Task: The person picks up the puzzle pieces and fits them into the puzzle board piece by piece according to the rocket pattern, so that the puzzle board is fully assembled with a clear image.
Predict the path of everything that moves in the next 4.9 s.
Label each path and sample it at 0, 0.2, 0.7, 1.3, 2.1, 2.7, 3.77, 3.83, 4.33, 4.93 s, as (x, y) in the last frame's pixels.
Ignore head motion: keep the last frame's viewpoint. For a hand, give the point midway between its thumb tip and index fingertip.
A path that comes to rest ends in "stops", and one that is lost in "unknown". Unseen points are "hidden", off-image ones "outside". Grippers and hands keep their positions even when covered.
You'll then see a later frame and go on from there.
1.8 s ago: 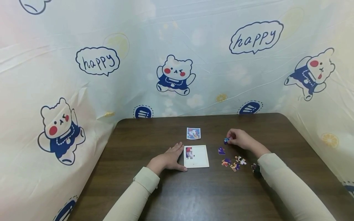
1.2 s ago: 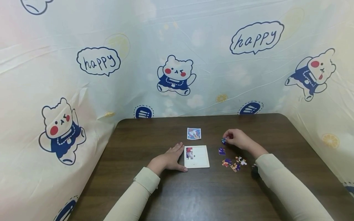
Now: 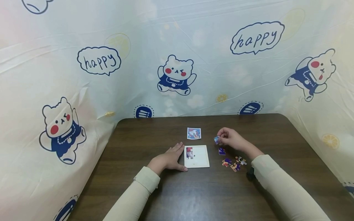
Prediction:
blue corner puzzle piece: (217, 139) (216, 140) (212, 142) (206, 145) (199, 152) (194, 157) (190, 161) stops
right hand: (214, 138) (212, 138) (207, 139) (203, 142) (195, 149) (189, 153) (186, 158) stops

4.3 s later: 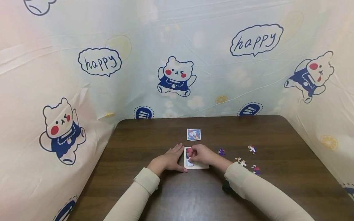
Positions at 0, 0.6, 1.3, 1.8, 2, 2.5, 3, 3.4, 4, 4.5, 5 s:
right hand: (185, 159) (184, 160) (184, 160) (185, 160) (185, 160) (185, 160) (187, 156) (193, 147) (201, 145) (209, 145) (220, 141)

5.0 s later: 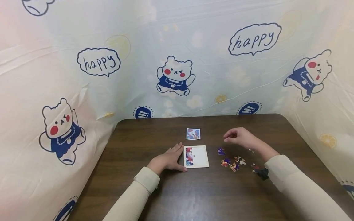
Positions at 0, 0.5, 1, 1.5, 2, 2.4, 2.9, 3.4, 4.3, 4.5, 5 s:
purple puzzle piece with red and orange tabs: (226, 162) (226, 162) (226, 162) (226, 162) (226, 162) (226, 162) (225, 163) (223, 162) (220, 158) stops
right hand: (220, 140) (224, 143) (227, 149) (227, 154) (224, 156) (222, 160) (222, 162) (221, 161) (216, 156) stops

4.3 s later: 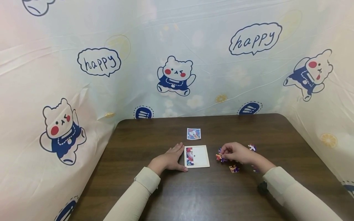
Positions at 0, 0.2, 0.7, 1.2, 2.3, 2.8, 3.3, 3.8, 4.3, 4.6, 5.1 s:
purple puzzle piece with red and orange tabs: (221, 158) (220, 157) (220, 159) (218, 159) (203, 159) (198, 160) (197, 161) stops
right hand: (217, 156) (215, 156) (215, 156) (212, 156) (200, 156) (196, 159) (193, 160) stops

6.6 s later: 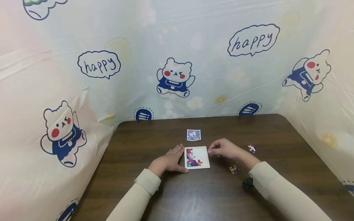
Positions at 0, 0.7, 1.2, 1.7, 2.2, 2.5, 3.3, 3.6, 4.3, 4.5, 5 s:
orange and purple corner puzzle piece: (234, 169) (234, 169) (234, 169) (234, 169) (234, 169) (232, 167) (224, 159) (220, 158) (211, 158) (208, 160) (203, 161)
right hand: (204, 153) (217, 159) (226, 164) (229, 169) (230, 170) (228, 167) (219, 157) (216, 157) (205, 155) (202, 155) (197, 158)

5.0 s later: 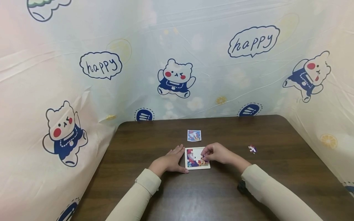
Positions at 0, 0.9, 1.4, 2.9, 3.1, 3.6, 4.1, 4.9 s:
right hand: (198, 158) (198, 160) (198, 161) (203, 155) (207, 152) (219, 152) (228, 157) (234, 160)

